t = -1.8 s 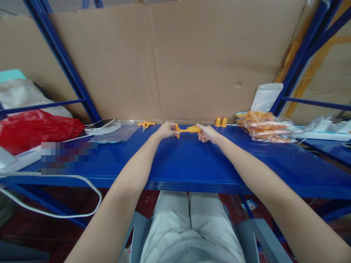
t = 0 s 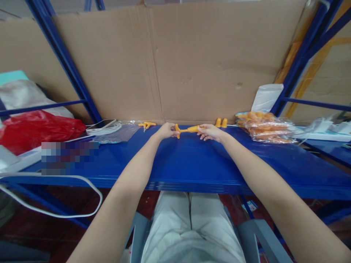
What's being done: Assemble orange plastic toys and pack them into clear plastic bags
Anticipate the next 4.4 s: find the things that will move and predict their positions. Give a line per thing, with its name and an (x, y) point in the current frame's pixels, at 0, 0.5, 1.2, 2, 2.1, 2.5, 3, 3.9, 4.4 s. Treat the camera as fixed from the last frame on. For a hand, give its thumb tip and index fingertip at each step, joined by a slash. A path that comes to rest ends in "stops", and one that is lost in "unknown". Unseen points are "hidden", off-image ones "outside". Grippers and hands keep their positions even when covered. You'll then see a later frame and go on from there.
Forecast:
orange plastic cone cap: (193, 129) (193, 129) (193, 129) (193, 130) (193, 130) (192, 130) (193, 130) (192, 133) (191, 137)
left hand: (179, 134)/(179, 132) (180, 134)/(179, 132) (184, 133)/(179, 133) (180, 135)/(178, 132) (180, 135)/(178, 132) (180, 135)/(179, 132) (180, 134)/(178, 132) (178, 133)/(177, 126) (185, 132)/(188, 133)
right hand: (196, 129)/(195, 128) (197, 129)/(196, 128) (197, 129)/(195, 128) (196, 128)/(196, 131) (196, 128)/(197, 131) (195, 131)/(196, 129) (194, 129)/(197, 133) (193, 126)/(195, 138) (203, 122)/(200, 128)

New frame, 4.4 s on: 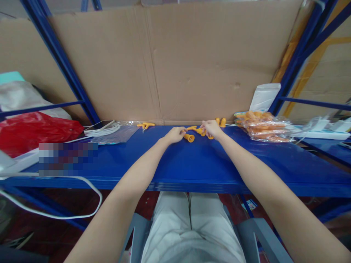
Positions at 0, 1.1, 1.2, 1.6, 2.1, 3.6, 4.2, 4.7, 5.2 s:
assembled orange plastic toy: (201, 131) (195, 131) stops
assembled orange plastic toy: (210, 135) (199, 134) (198, 135) (199, 135) (200, 134) (206, 133) stops
orange T-shaped corkscrew handle: (148, 125) (148, 125) (148, 125) (148, 125) (148, 125) (148, 125) (149, 125) (153, 126) (160, 127)
orange T-shaped corkscrew handle: (142, 126) (142, 126) (142, 126) (142, 126) (142, 126) (142, 126) (142, 128) (143, 129) (152, 131)
left hand: (184, 133)/(187, 133) (188, 136)/(191, 130) (188, 136)/(191, 130) (185, 135)/(187, 129) (184, 134)/(186, 131) (156, 134)/(153, 131) (158, 132)/(155, 131) (161, 131)/(160, 128) (165, 131)/(167, 132)
right hand: (202, 122)/(199, 128) (195, 138)/(193, 129) (195, 139)/(191, 129) (197, 138)/(192, 131) (198, 138)/(197, 133) (210, 129)/(205, 131) stops

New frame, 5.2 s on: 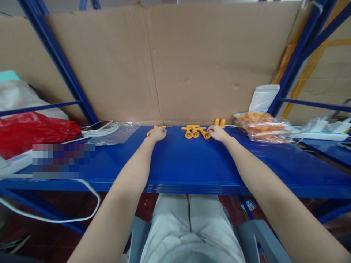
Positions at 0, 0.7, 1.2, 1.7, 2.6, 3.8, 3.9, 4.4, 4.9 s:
orange T-shaped corkscrew handle: (160, 127) (162, 128) (166, 128) (167, 128) (170, 130) (173, 130) stops
orange plastic cone cap: (223, 123) (223, 123) (223, 123) (223, 122) (223, 115) (196, 124) (196, 124) (194, 124) (187, 126)
left hand: (164, 132)/(166, 133) (161, 134)/(163, 132) (166, 130)/(167, 127) (165, 130)/(166, 122) (170, 130)/(170, 126) (174, 131)/(173, 127) stops
right hand: (210, 130)/(205, 132) (210, 130)/(205, 132) (223, 130)/(220, 129) (219, 129)/(217, 126) (222, 121)/(221, 117) (199, 124)/(192, 121) (199, 124)/(192, 122) (198, 125)/(192, 121) (190, 126)/(184, 121)

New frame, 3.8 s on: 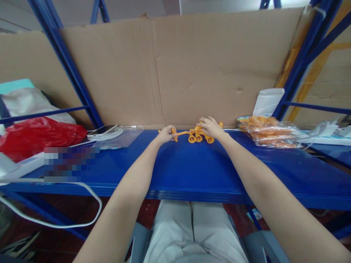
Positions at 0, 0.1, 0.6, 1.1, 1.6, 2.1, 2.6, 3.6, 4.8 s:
orange plastic cone cap: (199, 128) (199, 128) (198, 129) (191, 130) (192, 128) (197, 128) (198, 130) (198, 133) (197, 134)
left hand: (177, 136)/(176, 132) (178, 136)/(176, 131) (177, 136)/(176, 131) (178, 136)/(176, 132) (179, 137)/(176, 134) (184, 137)/(181, 135) (184, 138)/(182, 136) stops
right hand: (202, 128)/(195, 125) (202, 128)/(195, 126) (201, 129)/(195, 125) (193, 131)/(187, 125) (193, 132)/(187, 121) (201, 129)/(198, 118) (201, 131)/(198, 125) (201, 133)/(200, 131) (200, 133)/(199, 131)

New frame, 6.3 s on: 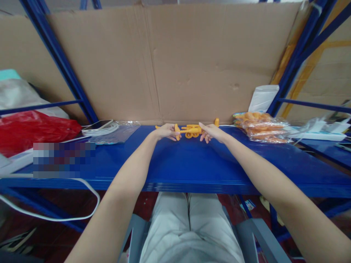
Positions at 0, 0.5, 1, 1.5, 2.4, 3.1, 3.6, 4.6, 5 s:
orange T-shaped corkscrew handle: (185, 127) (185, 127) (185, 127) (185, 127) (185, 127) (185, 127) (189, 128) (192, 128) (192, 128)
orange plastic cone cap: (188, 135) (188, 135) (188, 135) (188, 135) (188, 135) (188, 135) (192, 134) (197, 134) (197, 134)
assembled orange plastic toy: (195, 134) (195, 134) (195, 134) (195, 134) (195, 134) (195, 134) (198, 131) (202, 131) (202, 131)
orange plastic cone cap: (196, 131) (196, 131) (196, 131) (197, 131) (190, 133) (180, 135) (186, 136) (192, 137) (192, 137)
left hand: (182, 136)/(180, 133) (182, 135)/(180, 133) (182, 135)/(181, 133) (183, 135)/(181, 133) (176, 128)/(176, 128) (174, 126)/(172, 123) (184, 132)/(186, 132) (179, 131)/(179, 126) (156, 130)/(156, 127)
right hand: (197, 123)/(197, 133) (197, 125)/(199, 135) (199, 123)/(201, 136) (201, 120)/(200, 135) (205, 122)/(204, 131) (209, 125)/(208, 129) (210, 132)/(211, 136) (224, 130)/(221, 125) (213, 127)/(212, 124)

